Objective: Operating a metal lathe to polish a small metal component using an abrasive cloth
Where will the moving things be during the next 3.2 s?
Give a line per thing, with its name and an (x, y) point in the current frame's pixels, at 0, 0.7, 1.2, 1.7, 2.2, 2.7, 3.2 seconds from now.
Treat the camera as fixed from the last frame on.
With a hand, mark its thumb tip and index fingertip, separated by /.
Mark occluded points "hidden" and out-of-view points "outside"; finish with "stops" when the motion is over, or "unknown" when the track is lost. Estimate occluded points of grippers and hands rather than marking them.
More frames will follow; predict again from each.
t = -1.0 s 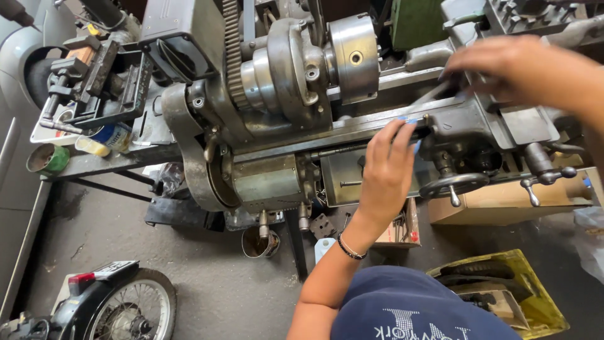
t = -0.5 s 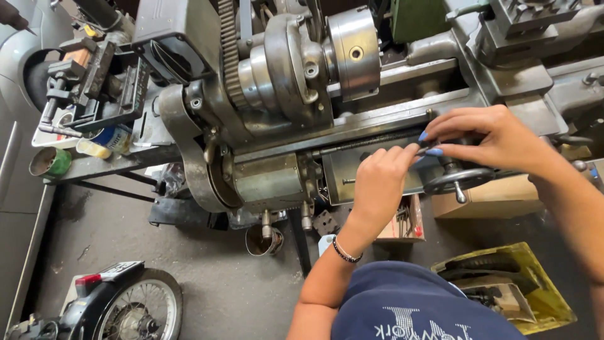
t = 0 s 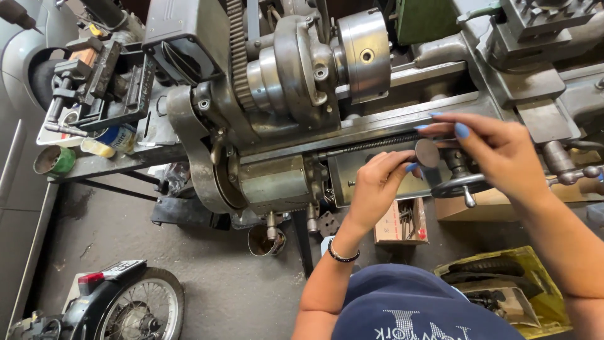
metal engine valve: (427, 159) (418, 185) (434, 199) (515, 264) (598, 257) (566, 218) (563, 220)
metal engine valve: hidden hidden hidden hidden outside outside (602, 212)
left hand: (411, 164)/(418, 157) (412, 184)/(421, 195) (429, 196)/(438, 214) (513, 260)/(489, 281) outside (584, 212)/(595, 211) (585, 214)/(595, 215)
right hand: (455, 131)/(433, 120) (415, 172)/(419, 166) (440, 192)/(438, 180) (542, 246)/(527, 245) outside outside outside

